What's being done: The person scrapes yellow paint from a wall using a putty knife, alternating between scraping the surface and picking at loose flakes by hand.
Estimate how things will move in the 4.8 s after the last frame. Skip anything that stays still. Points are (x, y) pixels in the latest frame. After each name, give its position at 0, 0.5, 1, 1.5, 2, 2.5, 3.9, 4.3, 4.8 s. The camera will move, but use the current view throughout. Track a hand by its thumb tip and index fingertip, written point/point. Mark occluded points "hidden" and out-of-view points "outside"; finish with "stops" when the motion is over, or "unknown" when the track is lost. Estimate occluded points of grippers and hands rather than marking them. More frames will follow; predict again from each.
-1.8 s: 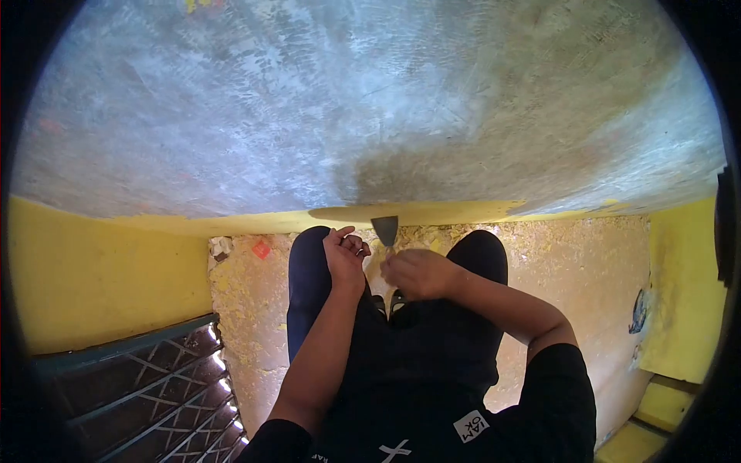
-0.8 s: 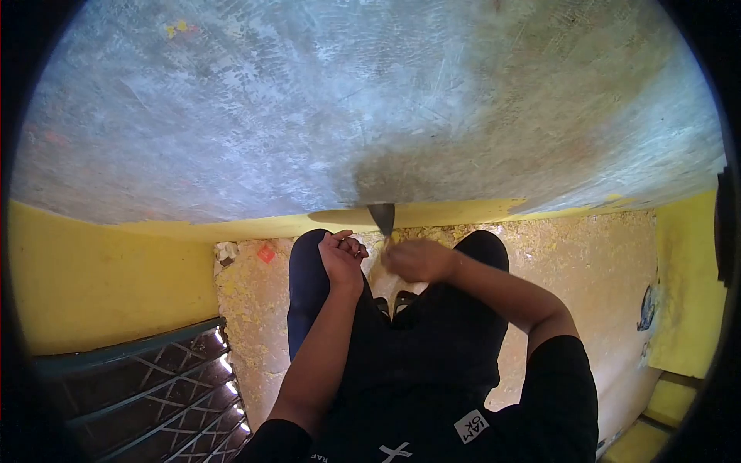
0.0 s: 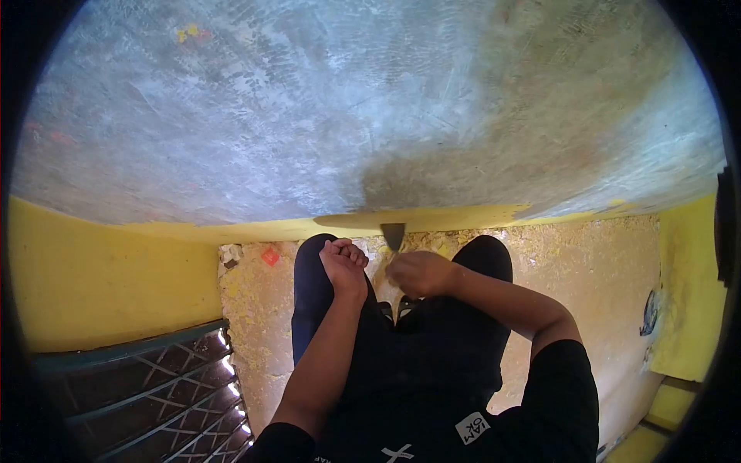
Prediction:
putty knife with wooden handle: (395, 253) (400, 259) (405, 296) (401, 269) (407, 243) (401, 237) (400, 248) (399, 247) (411, 240)
left hand: (326, 241)/(348, 245) (344, 236)/(358, 247) (386, 254)/(390, 259) (345, 250)/(355, 247) (420, 270)/(413, 268) (410, 262)/(406, 262) (408, 267)/(400, 257) (397, 269)/(391, 258) (393, 267)/(388, 255)
right hand: (407, 277)/(396, 267) (400, 266)/(401, 257) (423, 330)/(425, 294) (396, 261)/(390, 263) (407, 232)/(401, 238) (400, 227)/(398, 237) (400, 248)/(384, 258) (398, 245)/(394, 272) (411, 242)/(420, 250)

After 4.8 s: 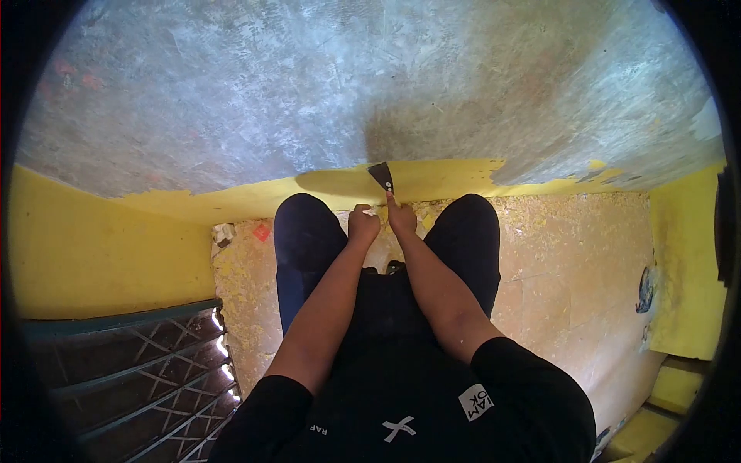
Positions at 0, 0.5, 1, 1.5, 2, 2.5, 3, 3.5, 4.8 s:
putty knife with wooden handle: (389, 192) (374, 192) (385, 199) (369, 162) (381, 204) (384, 199) (379, 200) (390, 197) (392, 198)
left hand: (373, 217)/(368, 206) (376, 221)/(373, 213) (381, 224)/(374, 216) (376, 215)/(373, 209) (390, 233)/(386, 225) (384, 231)/(384, 223) (386, 232)/(384, 226) (388, 232)/(388, 226) (396, 237)/(394, 233)
right hand: (388, 191)/(399, 204) (373, 193)/(379, 207) (382, 198)/(382, 219) (371, 167)/(377, 176) (379, 201)/(378, 223) (382, 197)/(371, 215) (377, 200)/(375, 221) (389, 196)/(390, 214) (392, 197)/(396, 214)

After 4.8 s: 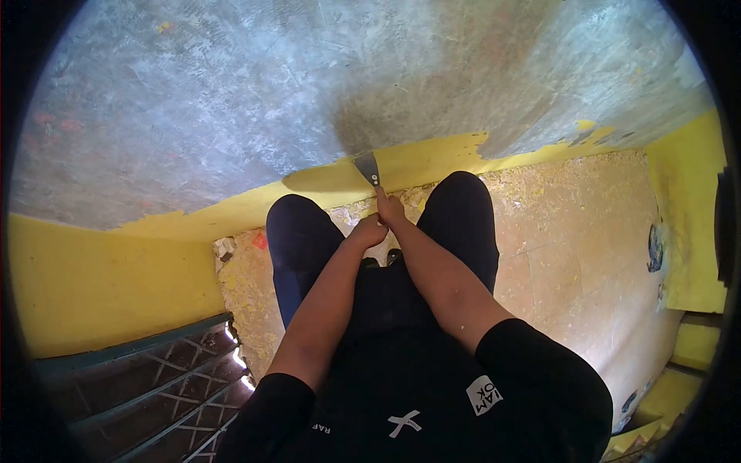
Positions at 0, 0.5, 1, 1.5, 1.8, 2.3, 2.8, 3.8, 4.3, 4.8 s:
putty knife with wooden handle: (377, 186) (381, 185) (378, 184) (391, 154) (385, 177) (384, 182) (377, 184) (378, 183) (369, 168) (377, 180)
right hand: (376, 186)/(384, 202) (378, 184)/(386, 197) (375, 182)/(382, 195) (389, 153)/(382, 172) (383, 178)/(390, 190) (381, 181)/(392, 196) (374, 181)/(385, 198) (375, 183)/(385, 198) (365, 170)/(362, 190) (376, 179)/(380, 193)

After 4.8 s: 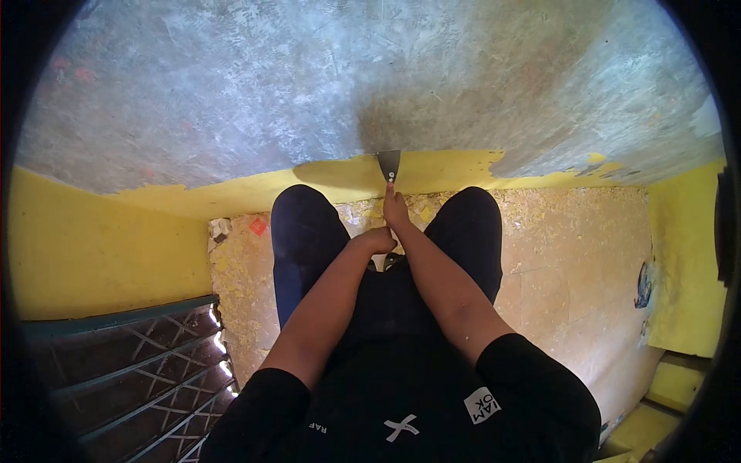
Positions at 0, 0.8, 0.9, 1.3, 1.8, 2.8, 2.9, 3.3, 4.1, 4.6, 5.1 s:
putty knife with wooden handle: (390, 183) (378, 186) (381, 186) (379, 188) (370, 149) (366, 194) (364, 196) (365, 192) (366, 189) (351, 170) (368, 194)
left hand: (394, 241)/(389, 234) (391, 237)/(388, 237) (392, 238)/(387, 236) (396, 239)/(389, 237) (381, 248)/(378, 241) (378, 197)/(367, 191) (377, 201)/(366, 194) (377, 200)/(366, 192) (382, 201)/(375, 208) (378, 186)/(353, 171) (371, 193)/(374, 192)
right hand: (390, 181)/(391, 196) (376, 182)/(366, 208) (378, 183)/(371, 207) (377, 185)/(384, 202) (370, 149)/(374, 161) (351, 211)/(355, 208) (350, 210)/(358, 205) (361, 199)/(358, 208) (360, 195)/(359, 207) (350, 176)/(361, 174) (360, 205)/(366, 222)

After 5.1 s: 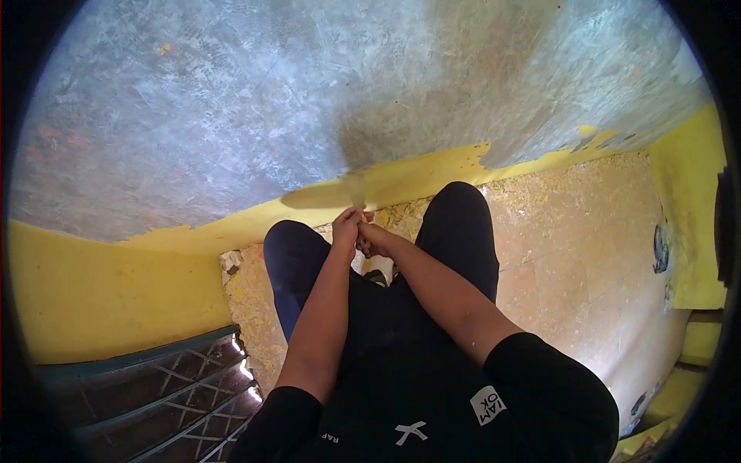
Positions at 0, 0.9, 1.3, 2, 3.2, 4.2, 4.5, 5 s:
putty knife with wooden handle: (359, 210) (355, 207) (359, 207) (357, 200) (358, 212) (356, 202) (358, 200) (353, 187)
left hand: (361, 208)/(365, 207) (359, 204)/(360, 205) (351, 187)/(357, 189) (350, 184)/(350, 186) (347, 192)/(346, 195) (347, 189)/(346, 192) (346, 179)/(350, 185) (342, 176)/(346, 181)
right hand: (354, 221)/(361, 236) (353, 214)/(355, 230) (354, 212)/(357, 227) (357, 183)/(357, 186) (357, 190)/(359, 199) (356, 189)/(355, 192) (355, 182)/(354, 188) (351, 171)/(351, 172)

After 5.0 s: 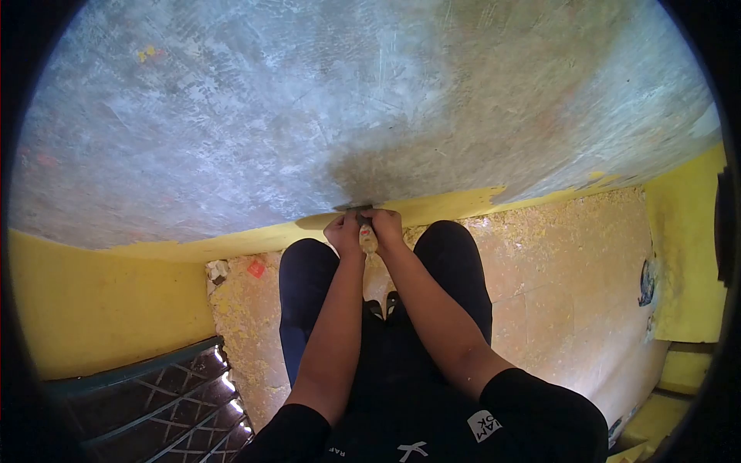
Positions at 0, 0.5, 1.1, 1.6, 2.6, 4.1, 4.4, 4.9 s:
putty knife with wooden handle: (365, 227) (368, 241) (365, 230) (368, 251) (370, 242) (370, 246) (369, 253) (367, 239)
left hand: (353, 213)/(357, 218) (355, 224)/(361, 228) (353, 212)/(357, 220) (360, 231)/(364, 236) (362, 233)/(364, 234) (357, 230)/(353, 227) (360, 233)/(363, 234) (356, 219)/(360, 220)
right hand: (365, 210)/(364, 210) (365, 223)/(366, 230) (366, 210)/(364, 214) (368, 232)/(369, 235) (369, 234)/(373, 237) (369, 228)/(372, 229) (366, 230)/(368, 239) (362, 214)/(364, 226)

